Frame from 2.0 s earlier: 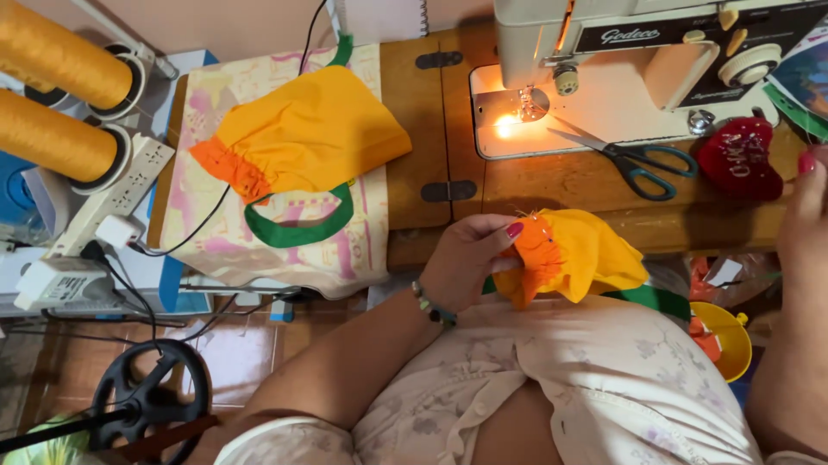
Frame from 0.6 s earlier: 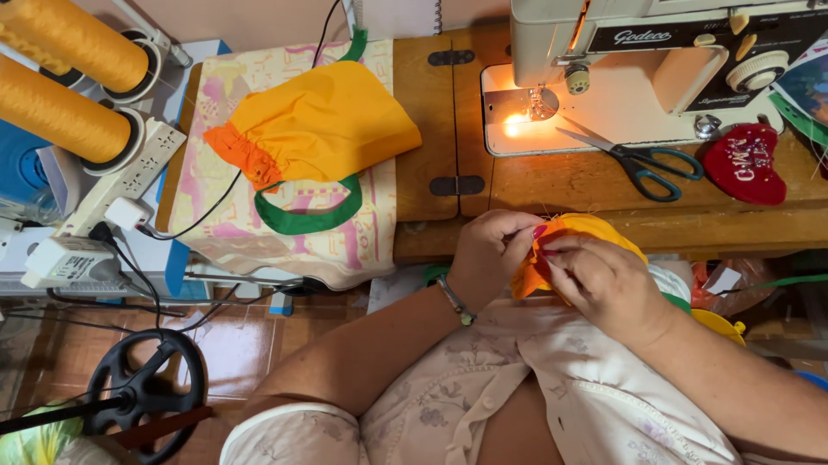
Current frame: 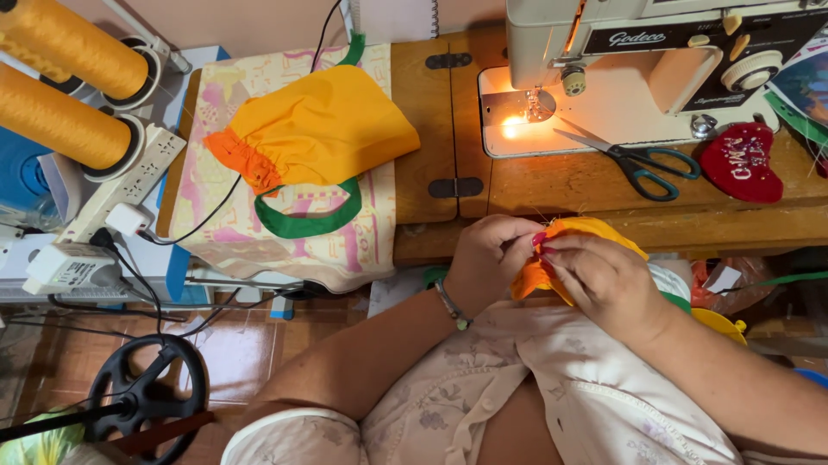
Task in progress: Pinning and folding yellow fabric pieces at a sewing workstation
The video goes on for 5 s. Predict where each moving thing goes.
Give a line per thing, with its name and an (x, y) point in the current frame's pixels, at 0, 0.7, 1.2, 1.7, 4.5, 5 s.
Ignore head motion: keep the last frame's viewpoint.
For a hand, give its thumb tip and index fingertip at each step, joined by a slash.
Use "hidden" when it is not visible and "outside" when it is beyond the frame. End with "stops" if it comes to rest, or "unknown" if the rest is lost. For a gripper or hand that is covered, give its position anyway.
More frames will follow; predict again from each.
yellow fabric piece with orange ruffle and green strap: (580, 239) (583, 240) (587, 241) (591, 244) (319, 106) (319, 106)
left hand: (534, 234)/(543, 226) (537, 231)/(538, 227) (535, 238)/(540, 237) (531, 251)/(539, 247) (516, 274)/(517, 227) (493, 232)/(510, 207)
right hand: (546, 257)/(548, 258) (540, 270)/(546, 271) (545, 270)/(546, 271) (550, 274)/(545, 272) unknown

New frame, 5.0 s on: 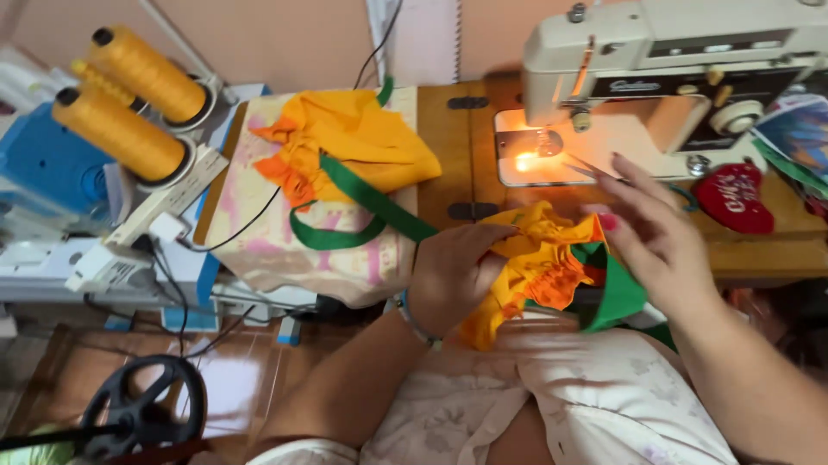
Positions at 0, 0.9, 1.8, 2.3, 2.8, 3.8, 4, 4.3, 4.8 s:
yellow fabric piece with orange ruffle and green strap: (533, 265) (496, 262) (547, 280) (548, 292) (528, 236) (541, 241) (535, 236) (533, 242) (525, 249)
left hand: (498, 253)/(513, 230) (493, 259)/(490, 254) (458, 288)/(497, 242) (507, 278)/(530, 249) (523, 300)/(548, 308) (534, 219)/(527, 175) (525, 212)/(521, 202) (525, 225)/(533, 185) (505, 224)/(498, 237)
right hand: (617, 224)/(599, 191) (542, 253)/(553, 258) (618, 269)/(617, 257) (591, 311)/(569, 295) (616, 342)/(621, 289) (541, 214)/(539, 199) (543, 219)/(542, 201) (535, 232)/(537, 203) (542, 241)/(536, 232)

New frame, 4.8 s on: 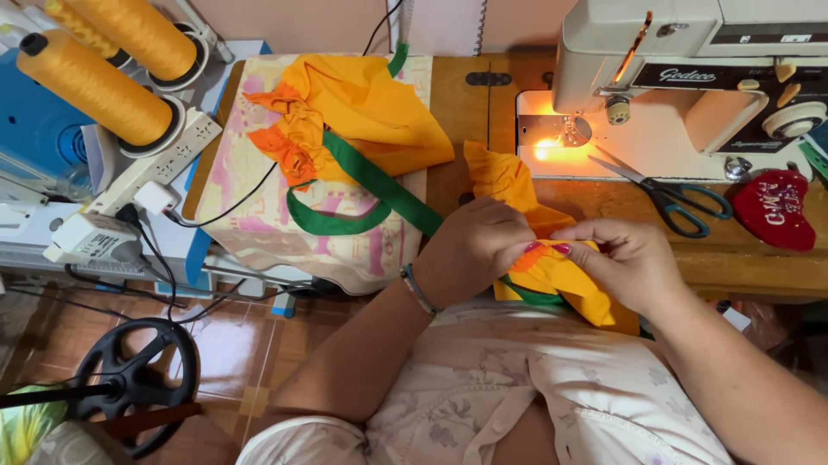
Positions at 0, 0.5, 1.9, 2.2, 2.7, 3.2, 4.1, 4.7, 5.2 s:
yellow fabric piece with orange ruffle and green strap: (546, 258) (541, 255) (537, 257) (539, 257) (533, 254) (519, 246) (548, 294) stops
left hand: (529, 235)/(519, 247) (537, 241)/(535, 253) (533, 253)/(519, 262) (538, 254)/(527, 261) (538, 258)/(509, 268) (460, 171)/(453, 174) (528, 232)/(520, 257) (532, 232)/(526, 254) (542, 249)/(540, 252)
right hand: (563, 248)/(556, 237) (542, 261)/(543, 247) (543, 247)/(542, 235) (544, 251)/(544, 236) (552, 241)/(553, 243) (529, 285)/(530, 289) (545, 254)/(540, 233) (531, 258)/(535, 246) (548, 241)/(550, 243)

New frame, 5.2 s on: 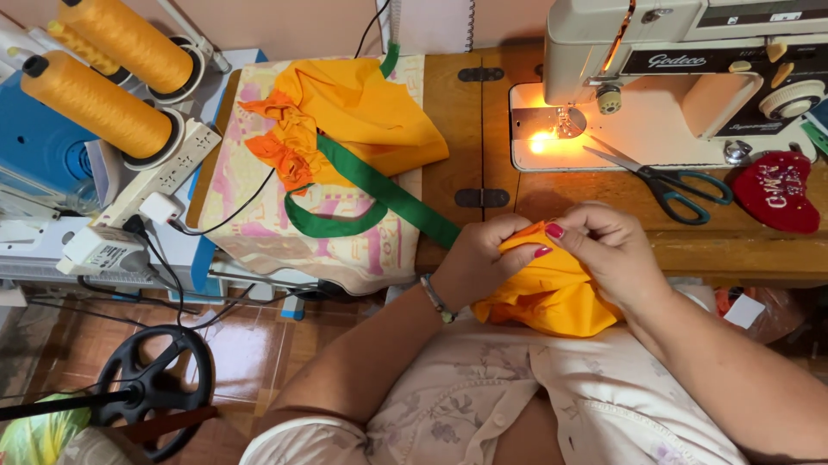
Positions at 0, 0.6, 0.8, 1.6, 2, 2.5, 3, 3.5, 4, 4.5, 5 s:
left hand: (537, 240)/(536, 243) (526, 249)/(528, 254) (524, 250)/(522, 259) (536, 249)/(516, 258) (526, 243)/(525, 246) (523, 243)/(528, 242) (520, 242)/(527, 238) (529, 238)/(518, 256) (526, 245)/(518, 252) (518, 251)/(502, 256) (531, 287)/(526, 264)
right hand: (544, 232)/(546, 234) (541, 250)/(540, 244) (546, 240)/(550, 245) (544, 228)/(545, 239) (539, 231)/(541, 241) (541, 230)/(546, 235) (558, 214)/(541, 199) (539, 239)/(529, 233) (538, 228)/(540, 228) (549, 214)/(553, 216) (534, 222)/(541, 225)

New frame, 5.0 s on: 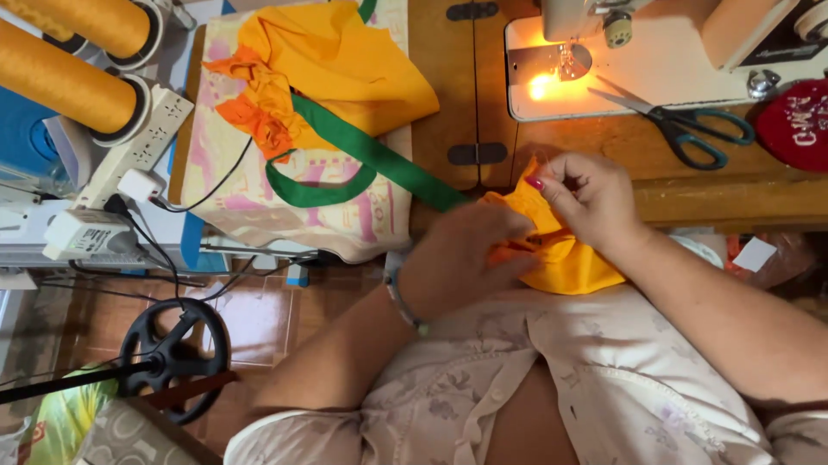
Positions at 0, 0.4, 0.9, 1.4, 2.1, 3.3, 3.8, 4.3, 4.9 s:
yellow fabric piece with orange ruffle and green strap: (554, 239) (549, 242) (552, 245) (541, 246) (535, 246) (532, 247) (531, 248) (528, 252) (536, 251)
left hand: (533, 253)/(526, 228) (525, 256)/(527, 245) (524, 252)/(532, 243) (528, 220)/(540, 207) (515, 215)/(518, 206) (504, 213)/(508, 212) (505, 216)/(511, 212) (518, 218)/(519, 212) (504, 222)/(504, 214)
right hand: (536, 180)/(543, 183) (531, 183)/(541, 187) (530, 194)/(535, 194) (526, 201)/(524, 206) (526, 206)/(527, 210) (524, 225)/(525, 214) (526, 227)/(529, 213) (528, 235)/(530, 223) (538, 230)/(543, 220)

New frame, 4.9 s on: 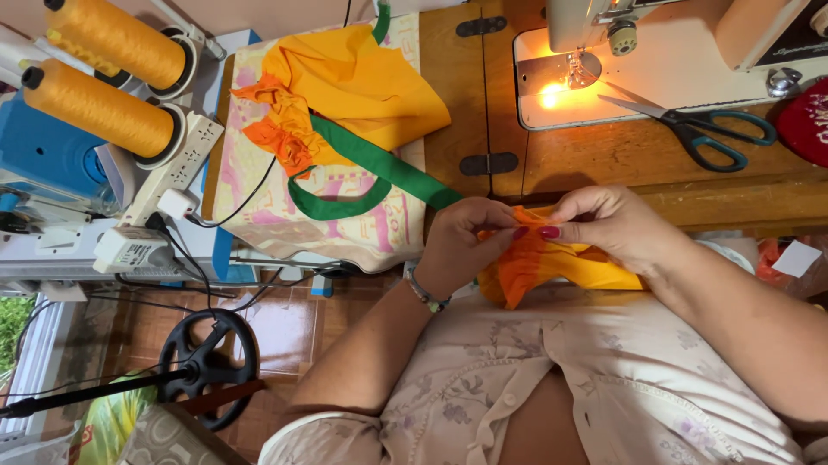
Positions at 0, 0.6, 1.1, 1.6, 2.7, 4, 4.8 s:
yellow fabric piece with orange ruffle and green strap: (546, 257) (546, 255) (545, 252) (544, 250) (541, 268) (575, 245) (580, 241)
left hand: (511, 229)/(512, 222) (513, 226)/(508, 220) (514, 221)/(500, 198) (510, 218)/(501, 199) (535, 245)/(537, 232) (519, 223)/(523, 223) (519, 219)/(523, 230)
right hand: (549, 236)/(554, 226) (540, 233)/(542, 222) (543, 226)/(546, 216) (542, 225)/(548, 215) (539, 239)/(539, 241) (763, 138)/(761, 129) outside

